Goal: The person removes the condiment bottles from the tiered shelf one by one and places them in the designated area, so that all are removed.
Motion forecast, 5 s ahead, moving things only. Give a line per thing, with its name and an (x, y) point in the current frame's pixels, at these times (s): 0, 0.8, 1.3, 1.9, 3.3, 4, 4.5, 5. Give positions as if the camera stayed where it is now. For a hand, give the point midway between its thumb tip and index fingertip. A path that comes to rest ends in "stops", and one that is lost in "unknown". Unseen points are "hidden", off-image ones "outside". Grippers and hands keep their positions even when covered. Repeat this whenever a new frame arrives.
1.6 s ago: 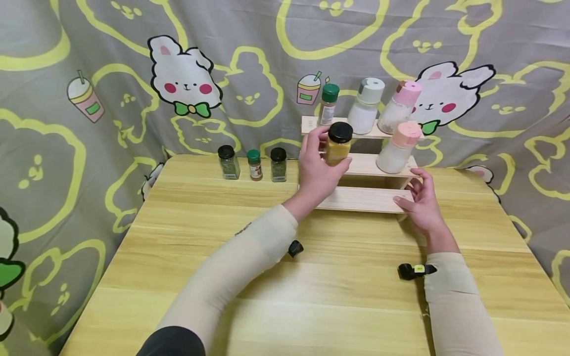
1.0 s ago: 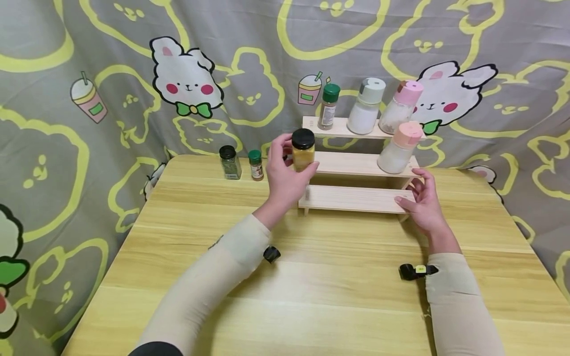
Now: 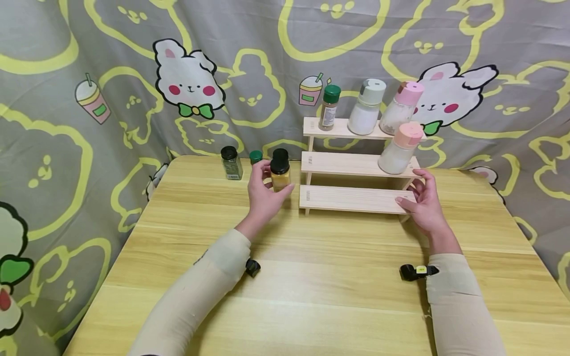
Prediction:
left hand: (283, 173) (280, 181) (281, 184) (280, 185) (285, 174) (307, 156) (337, 152) (364, 152)

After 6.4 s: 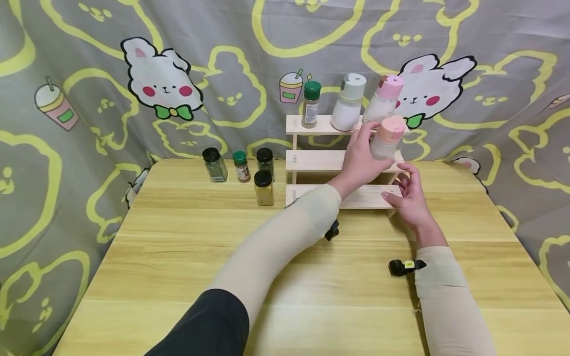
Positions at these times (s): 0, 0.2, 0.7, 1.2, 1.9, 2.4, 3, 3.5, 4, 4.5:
peach-capped glass shaker: (386, 140) (387, 140) (388, 139) (385, 139) (374, 135) (358, 130) (332, 128) (303, 125) (271, 130) (240, 140)
left hand: (389, 141) (390, 139) (389, 138) (387, 137) (375, 133) (360, 128) (334, 125) (304, 122) (270, 128) (238, 139)

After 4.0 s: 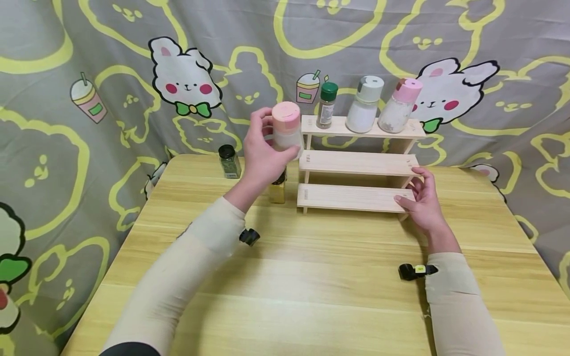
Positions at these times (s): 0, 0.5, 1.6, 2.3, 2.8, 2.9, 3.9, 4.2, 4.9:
peach-capped glass shaker: (288, 129) (253, 139) (245, 172) (248, 180) (248, 183) (248, 184) (252, 184) stops
left hand: (287, 127) (255, 137) (247, 168) (249, 177) (249, 179) (249, 180) (251, 177) (253, 169) (262, 140)

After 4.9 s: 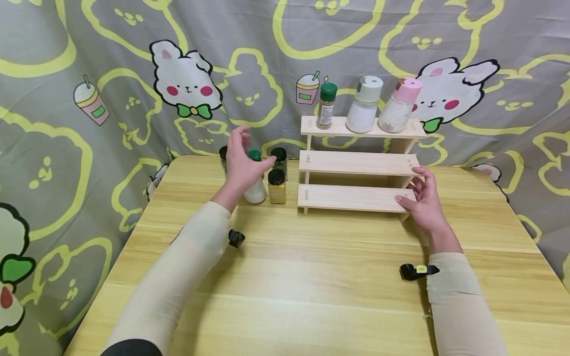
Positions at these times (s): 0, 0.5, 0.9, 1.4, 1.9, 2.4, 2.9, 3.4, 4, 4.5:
green-capped spice bottle with white label: (326, 106) (326, 106) (326, 106) (326, 106) (326, 106) (327, 104) (324, 102) (309, 100) (284, 105) (253, 116)
left hand: (262, 141) (284, 122) (301, 110) (318, 104) (330, 100) (328, 98) (323, 96) (308, 95) (280, 102) (250, 111)

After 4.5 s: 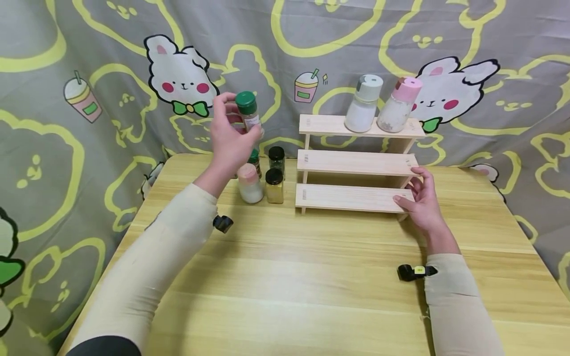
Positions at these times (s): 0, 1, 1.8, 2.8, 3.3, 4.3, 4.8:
green-capped spice bottle with white label: (250, 115) (217, 152) (218, 173) (219, 183) (219, 183) (219, 184) (224, 184)
left hand: (248, 109) (213, 148) (214, 170) (217, 179) (218, 180) (215, 174) (215, 162)

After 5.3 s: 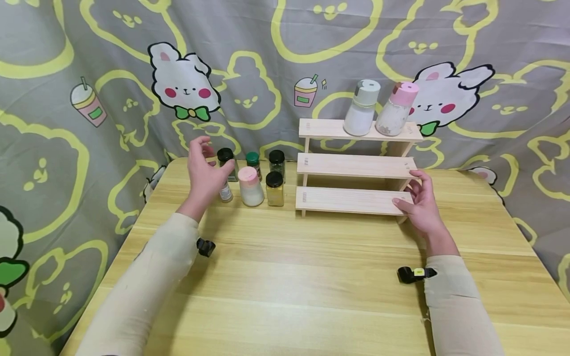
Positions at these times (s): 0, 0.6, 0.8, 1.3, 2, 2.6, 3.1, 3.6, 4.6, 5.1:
pale-green-capped glass shaker: (362, 109) (362, 109) (362, 109) (362, 109) (362, 109) (362, 109) (361, 107) (361, 108) (342, 104) (315, 103)
left hand: (220, 148) (244, 134) (254, 130) (290, 122) (336, 105) (358, 103) (365, 100) (365, 100) (344, 96) (317, 95)

